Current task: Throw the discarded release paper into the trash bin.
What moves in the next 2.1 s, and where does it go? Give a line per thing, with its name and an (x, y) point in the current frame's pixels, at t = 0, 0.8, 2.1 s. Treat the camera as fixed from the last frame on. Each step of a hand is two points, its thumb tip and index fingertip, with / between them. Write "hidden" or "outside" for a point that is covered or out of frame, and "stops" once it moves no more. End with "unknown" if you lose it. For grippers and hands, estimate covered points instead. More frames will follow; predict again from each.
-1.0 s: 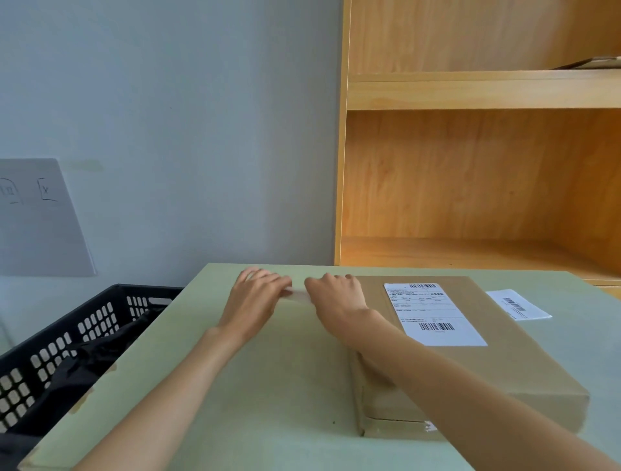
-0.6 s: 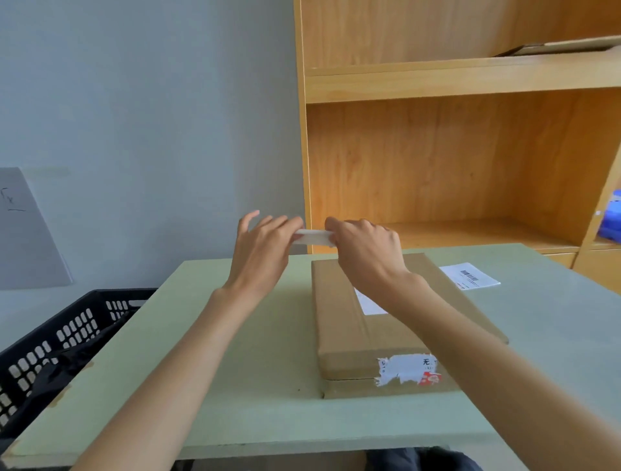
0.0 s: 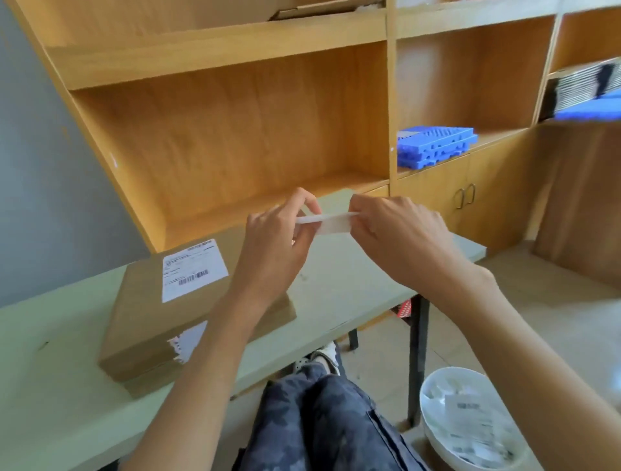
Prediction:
white release paper: (330, 222) (509, 357) (476, 414)
left hand: (320, 214)/(321, 216) (486, 355)/(490, 360) (451, 376)/(456, 385)
right hand: (359, 206)/(358, 218) (525, 353)/(522, 353) (514, 407)/(494, 402)

